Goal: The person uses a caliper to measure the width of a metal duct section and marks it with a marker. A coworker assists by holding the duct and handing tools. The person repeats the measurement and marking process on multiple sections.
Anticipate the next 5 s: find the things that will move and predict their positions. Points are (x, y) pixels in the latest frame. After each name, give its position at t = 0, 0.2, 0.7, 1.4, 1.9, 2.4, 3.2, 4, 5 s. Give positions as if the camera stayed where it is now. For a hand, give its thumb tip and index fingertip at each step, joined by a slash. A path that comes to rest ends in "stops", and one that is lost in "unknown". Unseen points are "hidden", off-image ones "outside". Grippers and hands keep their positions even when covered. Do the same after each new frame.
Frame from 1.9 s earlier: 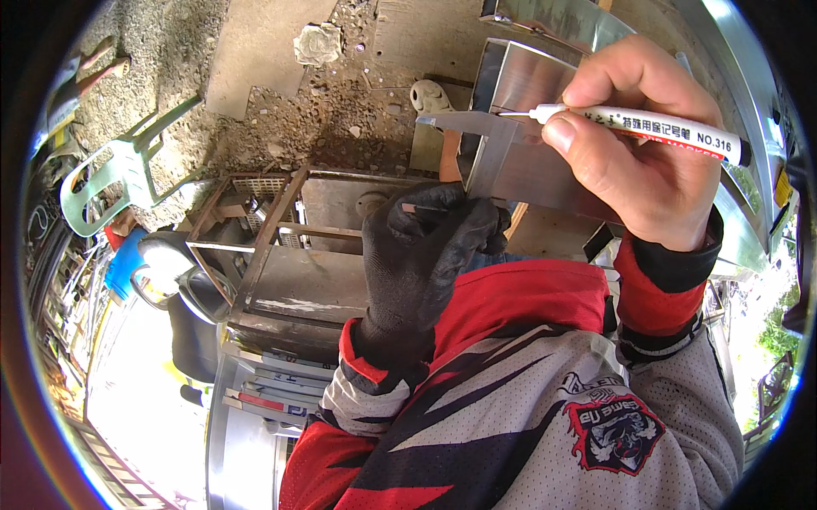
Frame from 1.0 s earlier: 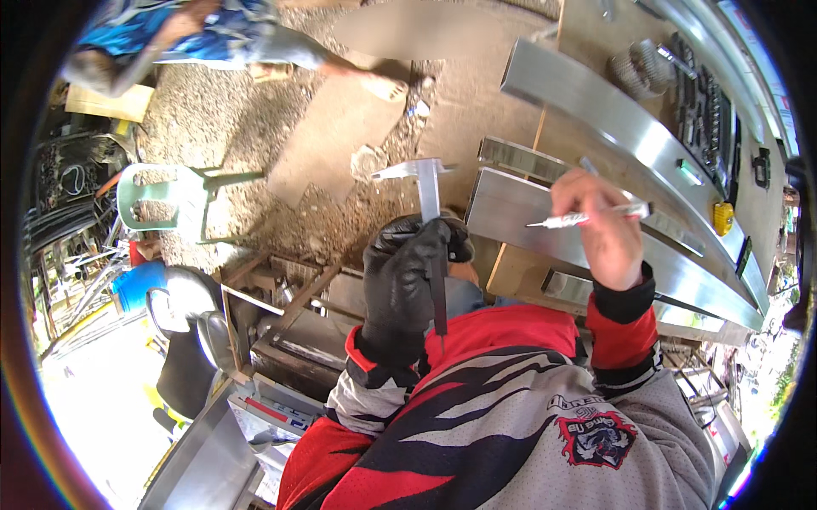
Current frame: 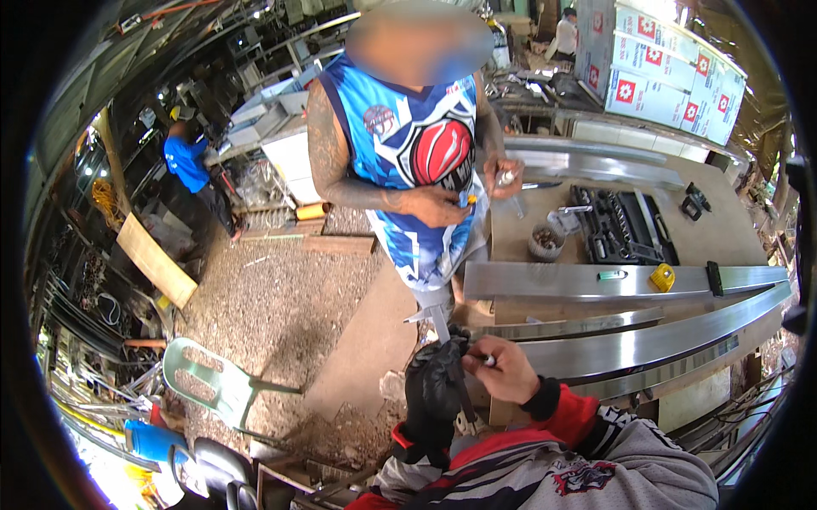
steel vernier caliper: (447, 349) (462, 350) (570, 341) (680, 319) (718, 287) (736, 257) (749, 280) (743, 290) (732, 284)
white marker pen: (483, 358) (495, 358) (597, 354) (709, 284) (745, 252) (759, 221) (776, 252) (770, 257) (769, 245)
left hand: (457, 361)/(460, 341) (467, 360)/(469, 341) (572, 351)/(572, 331) (620, 349)/(618, 334) (646, 332)/(641, 317) (676, 308)/(667, 295) (683, 331)/(676, 314) (671, 345)/(666, 322) (633, 341)/(642, 320)
right hand: (465, 361)/(471, 360) (477, 361)/(483, 357) (571, 361)/(571, 351) (697, 323)/(696, 308) (732, 293)/(728, 273) (749, 265)/(745, 238) (766, 292)/(759, 275) (760, 303)/(753, 288) (751, 288)/(753, 281)

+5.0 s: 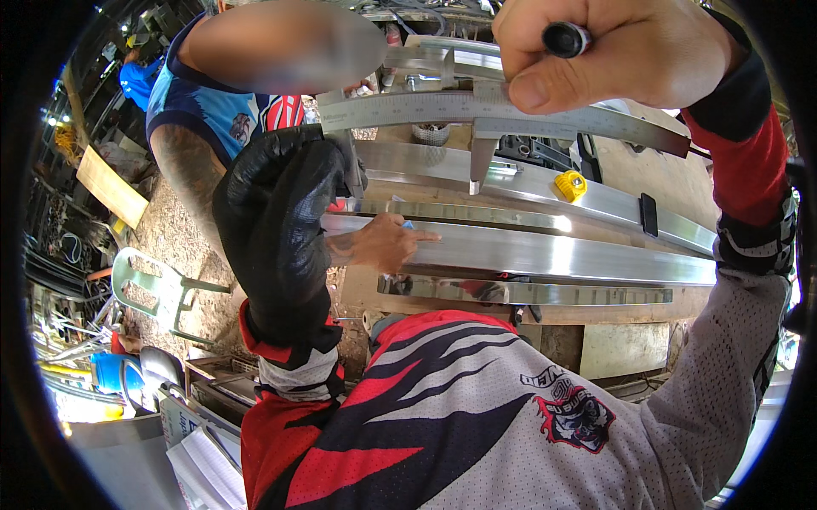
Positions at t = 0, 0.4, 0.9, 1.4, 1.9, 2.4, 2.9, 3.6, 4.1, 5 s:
steel vernier caliper: (495, 112) (498, 113) (491, 115) (525, 175) (557, 256) (469, 245) (361, 230) (288, 241) (295, 267) (272, 296)
white marker pen: (566, 40) (567, 43) (560, 44) (609, 143) (591, 270) (501, 254) (382, 235) (471, 273) (402, 199) (400, 201)
left hand: (321, 174)/(317, 145) (324, 171)/(319, 145) (330, 185)/(318, 146) (273, 215)/(294, 204) (340, 307)/(346, 306) (430, 291)/(433, 276) (356, 241)/(368, 227) (287, 241)/(299, 245) (316, 279)/(303, 273) (290, 299)/(277, 303)
right hand: (519, 106)/(548, 111) (518, 111)/(549, 117) (518, 108)/(552, 112) (564, 188)/(570, 172) (569, 264)/(571, 265) (479, 250)/(481, 250) (365, 235)/(369, 232) (511, 267)/(463, 255) (397, 208)/(396, 200) (401, 206)/(400, 203)

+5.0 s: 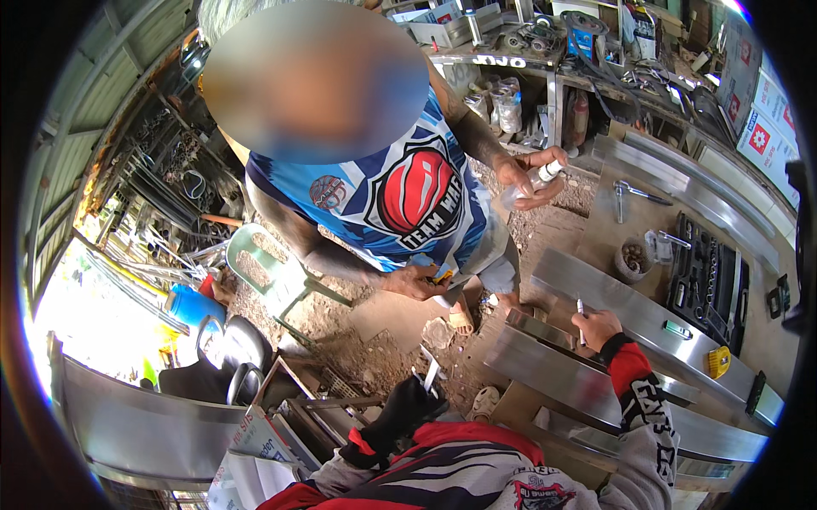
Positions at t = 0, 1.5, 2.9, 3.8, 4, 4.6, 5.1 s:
steel vernier caliper: (426, 386) (440, 370) (375, 357) (383, 383) (372, 378) (369, 384) (407, 358)
white marker pen: (581, 321) (530, 390) (410, 335) (398, 344) (390, 345) (385, 348) (447, 334)
small clear spray bottle: (532, 182) hidden hidden hidden hidden (536, 282) outside
left hand: (445, 398)/(429, 394) (486, 385)/(493, 377) (402, 354)/(409, 355) (395, 364)/(403, 369) (389, 368)/(397, 373) (385, 370)/(391, 375) (432, 359)/(437, 358)
right hand: (580, 327)/(580, 323) (528, 370)/(513, 358) (440, 372)/(451, 342) (439, 285)/(461, 270) (445, 271)/(454, 248) (508, 307)/(534, 287) (472, 494)/(525, 496)

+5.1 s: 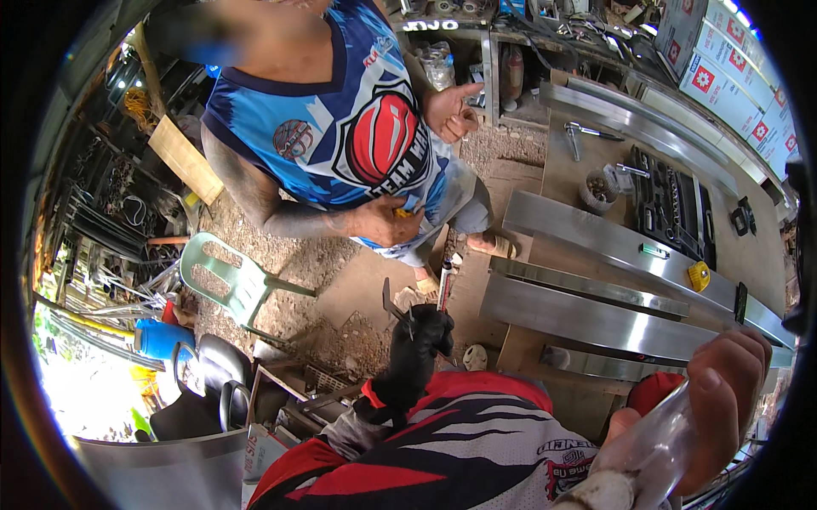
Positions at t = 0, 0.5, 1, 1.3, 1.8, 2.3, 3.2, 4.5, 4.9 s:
steel vernier caliper: (408, 324) (408, 319) (403, 338) (407, 329) (404, 335) (401, 340) (401, 335) (389, 320) (388, 347)
white marker pen: (444, 288) (442, 285) (416, 294) (427, 291) (425, 297) (418, 301) (424, 297) (408, 283) (403, 312)
small clear spray bottle: (645, 456) (655, 442) (631, 321) (640, 337) (609, 339) (600, 331) (601, 325) (599, 319) (529, 294)
left hand: (436, 318)/(439, 317) (436, 314)/(438, 312) (413, 319)/(419, 320) (421, 315)/(429, 319) (419, 323)/(425, 321) (411, 321)/(419, 327) (418, 317)/(426, 319) (405, 308)/(416, 301) (399, 335)/(410, 328)
right hand: (610, 407)/(692, 354) (600, 390)/(709, 294) (611, 336)/(632, 301) (625, 336)/(656, 309) (601, 346)/(616, 305) (600, 345)/(607, 312) (602, 343)/(612, 310) (590, 329)/(601, 291) (530, 306)/(515, 274)

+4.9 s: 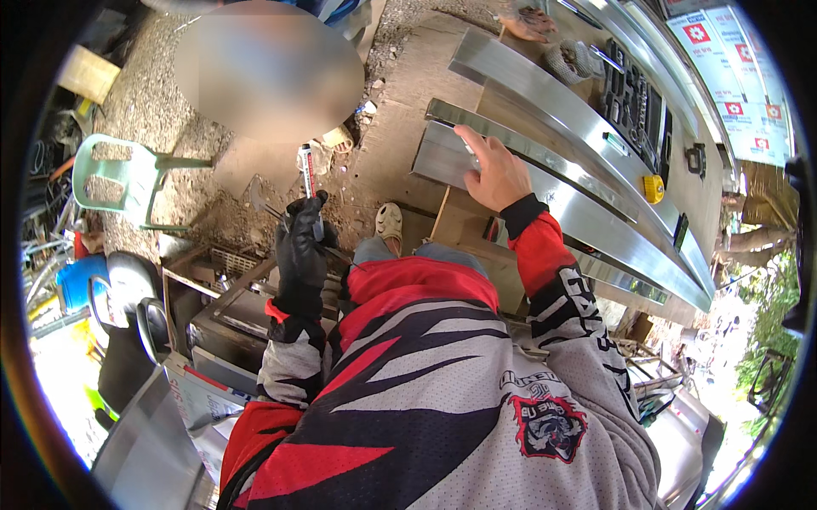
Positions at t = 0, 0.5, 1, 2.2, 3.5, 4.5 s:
white marker pen: (308, 175) (298, 181) (299, 183) (302, 178) (281, 174) (308, 166)
small clear spray bottle: (475, 156) (453, 149) (450, 150) (475, 143) (479, 140) (502, 192)
left hand: (304, 207)/(318, 195) (297, 214)/(310, 204) (297, 214)/(311, 207) (301, 212)/(318, 202) (285, 208)/(300, 199) (304, 203)/(319, 193)
right hand: (473, 171)/(459, 129) (457, 163)/(440, 128) (454, 163)/(437, 128) (464, 121)/(470, 150) (452, 124)/(477, 127) (502, 145)/(511, 160)

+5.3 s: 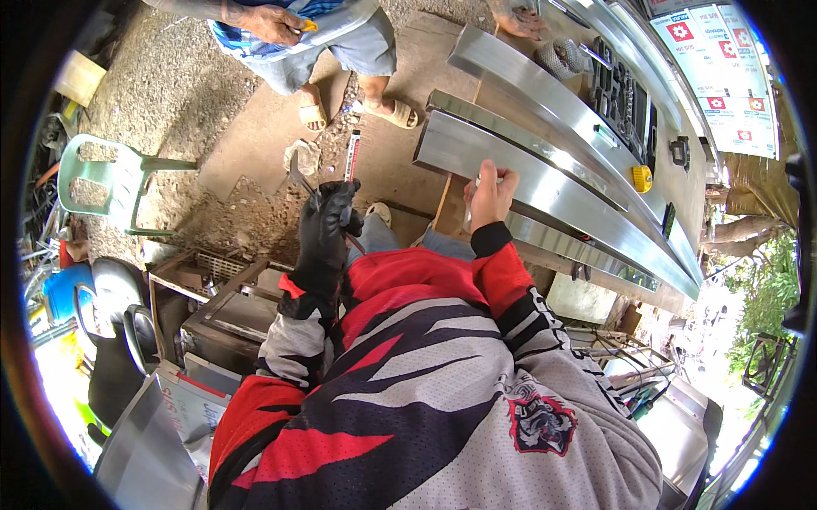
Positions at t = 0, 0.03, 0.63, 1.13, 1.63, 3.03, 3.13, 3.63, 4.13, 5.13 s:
steel vernier caliper: (322, 207) (321, 206) (324, 200) (320, 206) (325, 209) (328, 200) (327, 200) (314, 195) (286, 204) hidden
white marker pen: (352, 158) (352, 158) (355, 151) (350, 156) (354, 160) (362, 152) (362, 151) (348, 153) (311, 163) hidden
small clear spray bottle: (474, 201) (473, 201) (475, 192) (479, 193) (478, 188) (464, 180) (463, 179) hidden hidden (656, 216)
left hand: (346, 187)/(356, 186) (345, 187)/(356, 186) (348, 182)/(358, 179) (343, 186)/(353, 184) (347, 189)/(357, 186) (354, 182)/(363, 182) (353, 180)/(362, 181) (342, 184)/(354, 183) (305, 184)/(315, 184) (422, 288)/(406, 271)
right hand: (489, 157)/(493, 169) (489, 158)/(492, 170) (488, 142)/(493, 155) (489, 138)/(496, 152) (484, 135)/(491, 149) (460, 121)/(468, 138) (459, 120)/(467, 136) (426, 128)/(442, 139) (470, 227)/(468, 227) (652, 215)/(663, 211)

